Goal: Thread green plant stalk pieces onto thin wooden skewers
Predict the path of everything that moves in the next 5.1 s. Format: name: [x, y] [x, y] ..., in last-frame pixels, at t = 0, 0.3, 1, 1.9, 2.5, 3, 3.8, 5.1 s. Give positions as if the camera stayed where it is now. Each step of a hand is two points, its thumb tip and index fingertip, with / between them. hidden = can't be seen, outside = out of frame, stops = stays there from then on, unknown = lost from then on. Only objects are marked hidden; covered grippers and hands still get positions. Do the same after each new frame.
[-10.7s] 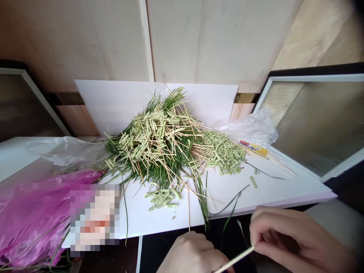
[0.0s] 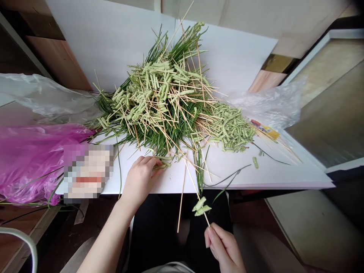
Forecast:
thin wooden skewer: [198, 196] [189, 199] [185, 203] [188, 205] [197, 198] [196, 194] [186, 202] [198, 196]
green stalk piece: [203, 211] [197, 216] [194, 222] [196, 223] [203, 215] [202, 213] [196, 222] [205, 215]
green stalk piece: [199, 204] [192, 210] [189, 216] [192, 217] [199, 209] [198, 206] [191, 216] [201, 208]
green stalk piece: [162, 165] [167, 160] [165, 168] [171, 170] [194, 190] [192, 188] [183, 198] [195, 190]
green stalk piece: hidden hidden hidden hidden hidden hidden [163, 167] [191, 182]
left hand: [162, 168]/[162, 167] [166, 162]/[164, 164] [169, 163]/[167, 171] [177, 169]/[173, 177] [201, 188]/[193, 197] [167, 168]/[169, 170] [166, 167]/[167, 167] [178, 173]/[180, 173]
right hand: [208, 226]/[210, 249] [203, 231]/[207, 256] [202, 234]/[210, 261] [203, 233]/[213, 260] [207, 231]/[211, 256] [208, 227]/[214, 252] [204, 235]/[210, 263] [211, 229]/[215, 257]

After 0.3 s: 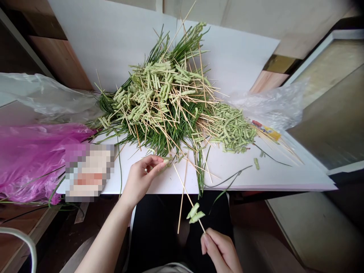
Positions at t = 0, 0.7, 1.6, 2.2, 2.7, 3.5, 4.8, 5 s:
thin wooden skewer: [189, 199] [185, 203] [189, 205] [198, 198] [196, 195] [187, 202] [199, 197] [198, 198]
green stalk piece: [197, 217] [194, 223] [196, 224] [204, 216] [203, 214] [196, 223] [205, 216] [204, 217]
green stalk piece: [193, 211] [190, 217] [192, 218] [200, 210] [199, 207] [192, 217] [202, 209] [200, 210]
green stalk piece: [167, 161] [166, 169] [171, 171] [195, 191] [193, 189] [184, 199] [195, 191] [194, 192]
green stalk piece: hidden hidden hidden hidden hidden [164, 168] [192, 182] [190, 183]
left hand: [167, 163]/[165, 164] [170, 163]/[168, 172] [178, 170]/[173, 177] [202, 189]/[193, 197] [168, 169]/[169, 170] [167, 167]/[167, 167] [179, 173]/[181, 173] [162, 167]/[168, 160]
right hand: [203, 232]/[208, 257] [203, 235]/[210, 263] [204, 234]/[213, 262] [207, 232]/[212, 257] [208, 228]/[215, 254] [204, 237]/[210, 265] [211, 231]/[216, 259] [209, 231]/[215, 259]

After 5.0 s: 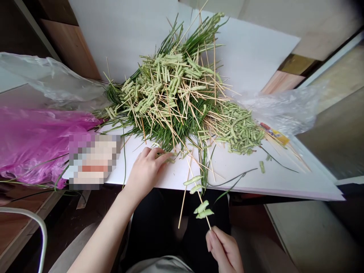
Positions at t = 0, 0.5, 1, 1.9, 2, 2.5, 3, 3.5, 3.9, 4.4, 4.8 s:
thin wooden skewer: [200, 195] [197, 195] [191, 198] [195, 202] [195, 200] [203, 196] [200, 194] [200, 195] [200, 195] [195, 199] [188, 200]
green stalk piece: [205, 214] [203, 214] [199, 219] [202, 220] [203, 220] [208, 214] [206, 212] [205, 212] [205, 212] [201, 218] [197, 220]
green stalk piece: [201, 207] [200, 208] [195, 212] [198, 214] [199, 213] [205, 207] [202, 206] [202, 206] [201, 206] [197, 211] [192, 214]
green stalk piece: [196, 189] [194, 190] [188, 193] [192, 196] [192, 194] [199, 189] [197, 187] [197, 188] [197, 188] [191, 192] [186, 195]
green stalk piece: [193, 180] [190, 182] [183, 186] [187, 188] [188, 187] [197, 180] [194, 179] [194, 179] [194, 179] [187, 184] [181, 188]
green stalk piece: [169, 156] [173, 158] [174, 161] [181, 168] [186, 175] [195, 176] [193, 174] [193, 176] [193, 176] [186, 180] [180, 182]
green stalk piece: hidden hidden hidden hidden hidden hidden hidden [157, 161] [156, 161] [165, 157] [171, 162]
left hand: [166, 161]/[172, 154] [175, 159]/[172, 159] [178, 159]/[175, 163] [186, 170]/[180, 169] [192, 176]/[186, 176] [165, 155]/[163, 156] [164, 159]/[161, 153] [156, 162]/[153, 162] [160, 166]/[158, 159] [164, 159]/[161, 158] [172, 163]/[171, 165]
right hand: [210, 228]/[213, 256] [208, 229]/[212, 255] [207, 233]/[210, 263] [208, 234]/[213, 261] [207, 233]/[213, 259] [213, 229]/[214, 254] [209, 229]/[209, 252] [209, 229]/[209, 252] [208, 230]/[209, 252] [206, 232]/[207, 258] [203, 235]/[205, 261]

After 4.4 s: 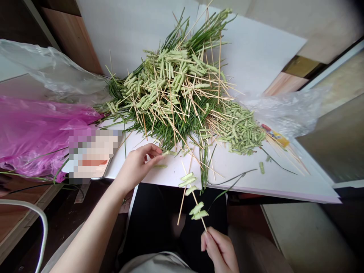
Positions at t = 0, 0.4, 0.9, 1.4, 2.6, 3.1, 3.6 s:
thin wooden skewer: [195, 197] [188, 197] [188, 197] [187, 199] [188, 198] [197, 191] hidden
green stalk piece: [191, 190] [185, 193] [185, 193] [184, 194] [186, 193] [193, 185] hidden
green stalk piece: [187, 182] [181, 185] [181, 185] [179, 187] [182, 185] [190, 177] hidden
green stalk piece: [186, 177] [180, 180] [180, 180] [179, 182] [182, 180] [190, 172] hidden
green stalk piece: [166, 154] [173, 159] [173, 160] [173, 161] [177, 162] [187, 167] hidden
left hand: [165, 156]/[162, 155] [174, 160]/[172, 162] [174, 160]/[171, 164] [174, 161]/[171, 165] [178, 165]/[174, 164] [170, 155]/[168, 156] [152, 144]/[149, 141]
right hand: [205, 229]/[205, 255] [201, 232]/[203, 258] [201, 233]/[204, 259] [203, 232]/[207, 259] [200, 231]/[205, 256] [206, 227]/[206, 250] [174, 102]/[169, 117]

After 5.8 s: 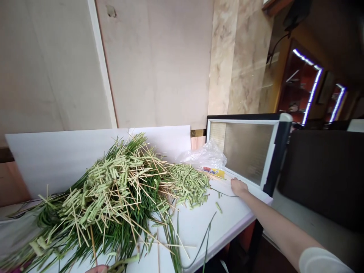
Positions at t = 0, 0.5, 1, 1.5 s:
thin wooden skewer: hidden hidden [226, 222] outside
right hand: [230, 187]/[231, 184] [233, 187]/[235, 184] [225, 222]/[227, 228] outside

